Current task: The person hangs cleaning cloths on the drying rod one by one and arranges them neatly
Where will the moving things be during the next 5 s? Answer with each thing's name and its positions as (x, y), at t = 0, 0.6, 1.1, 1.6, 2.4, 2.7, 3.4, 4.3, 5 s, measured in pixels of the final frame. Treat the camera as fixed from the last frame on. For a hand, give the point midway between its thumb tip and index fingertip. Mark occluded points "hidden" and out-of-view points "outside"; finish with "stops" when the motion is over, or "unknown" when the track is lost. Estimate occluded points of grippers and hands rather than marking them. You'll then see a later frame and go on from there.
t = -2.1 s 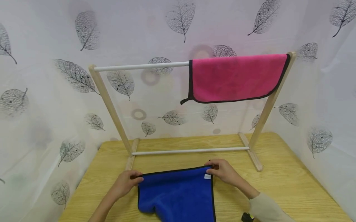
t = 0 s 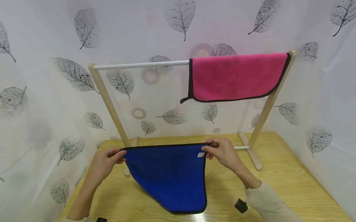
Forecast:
blue cleaning cloth with black trim: (171, 177) (164, 166) (159, 153) (154, 147) (151, 125) (151, 117) (148, 98) (142, 84) (144, 81)
left hand: (125, 150) (115, 141) (110, 132) (102, 124) (96, 99) (94, 90) (87, 68) (85, 48) (91, 48)
right hand: (202, 148) (199, 140) (198, 130) (195, 120) (194, 94) (195, 86) (190, 59) (184, 40) (186, 42)

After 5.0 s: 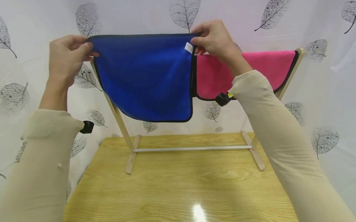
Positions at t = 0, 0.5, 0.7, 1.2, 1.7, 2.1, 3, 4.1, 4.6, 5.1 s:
blue cleaning cloth with black trim: (147, 79) (149, 77) (150, 78) (149, 77) (149, 77) (148, 77) (149, 75) (149, 72) stops
left hand: (92, 44) (96, 47) (97, 47) (100, 51) (104, 58) (106, 58) (104, 61) (99, 57) (100, 61) (98, 57)
right hand: (190, 38) (191, 40) (191, 41) (192, 42) (191, 51) (185, 58) (186, 59) (186, 56) (186, 59) (187, 59)

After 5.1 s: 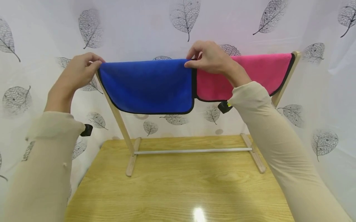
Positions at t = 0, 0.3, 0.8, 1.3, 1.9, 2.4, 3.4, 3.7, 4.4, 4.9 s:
right hand: (187, 62) (187, 61) (187, 63) (187, 61) (187, 62) (187, 63) (186, 62) (185, 62) (184, 63) (191, 54)

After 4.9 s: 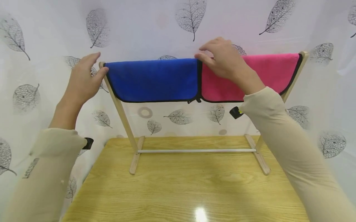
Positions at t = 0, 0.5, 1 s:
left hand: (102, 59) (102, 73) (106, 94)
right hand: (197, 54) (221, 64) (238, 89)

